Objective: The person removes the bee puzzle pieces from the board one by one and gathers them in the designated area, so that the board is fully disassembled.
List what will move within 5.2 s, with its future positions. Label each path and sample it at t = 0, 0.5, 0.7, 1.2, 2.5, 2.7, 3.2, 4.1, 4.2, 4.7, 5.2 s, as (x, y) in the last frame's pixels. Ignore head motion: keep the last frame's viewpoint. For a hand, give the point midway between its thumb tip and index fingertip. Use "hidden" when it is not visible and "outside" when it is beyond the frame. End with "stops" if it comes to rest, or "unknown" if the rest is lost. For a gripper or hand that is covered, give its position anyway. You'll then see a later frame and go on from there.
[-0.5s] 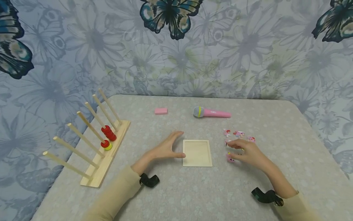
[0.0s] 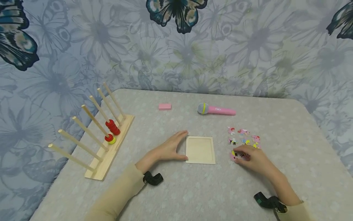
pink corner puzzle piece with bee tail: (234, 156) (232, 155) (221, 149) (196, 150) (192, 156) stops
right hand: (230, 156) (228, 155) (217, 150) (192, 150) (188, 157) (188, 158) (188, 159) (222, 148) (233, 148) (241, 154) (241, 156)

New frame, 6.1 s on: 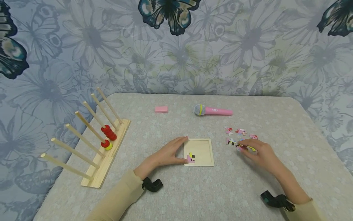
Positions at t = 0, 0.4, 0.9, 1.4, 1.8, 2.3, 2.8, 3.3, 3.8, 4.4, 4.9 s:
pink edge puzzle piece with bee belly and legs: (242, 147) (223, 140) (203, 151) (197, 156) stops
right hand: (236, 148) (218, 142) (197, 151) (194, 156) (193, 157) (193, 159) stops

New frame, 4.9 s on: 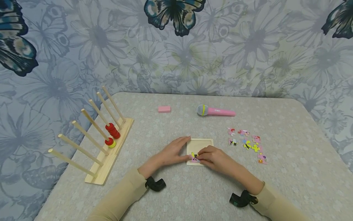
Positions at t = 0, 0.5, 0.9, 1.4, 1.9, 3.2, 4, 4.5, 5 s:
pink corner puzzle piece with orange honey pot: (263, 159) (263, 159) (263, 159) (263, 159) (263, 158) (242, 148) (210, 158) stops
right hand: (195, 161) (195, 160) (223, 146) (256, 153) (257, 159) (241, 150) (208, 158) (205, 158) (203, 161)

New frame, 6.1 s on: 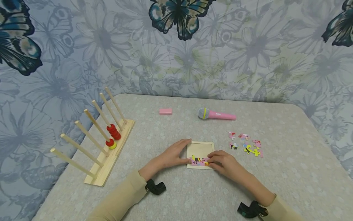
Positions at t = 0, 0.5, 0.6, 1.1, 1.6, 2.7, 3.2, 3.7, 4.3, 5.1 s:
puzzle piece with yellow bee face: (258, 152) (258, 152) (258, 152) (258, 152) (256, 152) (255, 153) (256, 155) (227, 148) (207, 154) (207, 155)
right hand: (204, 164) (210, 153) (220, 148) (256, 144) (252, 149) (251, 153) (254, 156) (224, 150) (204, 155) (202, 158)

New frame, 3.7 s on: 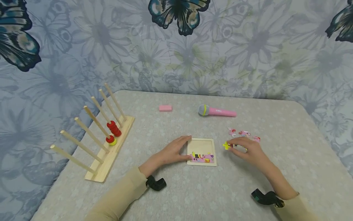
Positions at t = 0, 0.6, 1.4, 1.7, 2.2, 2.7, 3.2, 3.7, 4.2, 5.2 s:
puzzle piece with yellow bee face: (227, 145) (208, 151) stops
puzzle piece with bee stripes and blue wing: (247, 145) (247, 145) (247, 145) (247, 145) (247, 145) (247, 145) (247, 146) (230, 145) (204, 153) (201, 152)
right hand: (225, 147) (205, 152) (203, 155) (203, 155) (203, 155) (235, 143) (241, 147) (225, 147) (199, 154) (195, 154)

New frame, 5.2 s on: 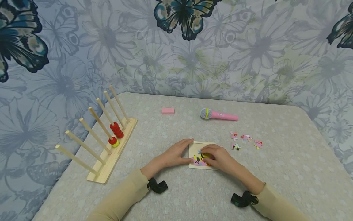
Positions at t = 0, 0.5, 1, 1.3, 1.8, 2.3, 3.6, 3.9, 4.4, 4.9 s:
pink puzzle piece with black and white patch: (236, 147) (236, 147) (236, 147) (236, 147) (236, 147) (236, 147) hidden (235, 147) (231, 148) (206, 154)
right hand: (197, 156) (197, 156) (198, 156) (197, 156) (197, 155) (197, 155) (216, 145) (231, 148) (227, 149) (200, 157)

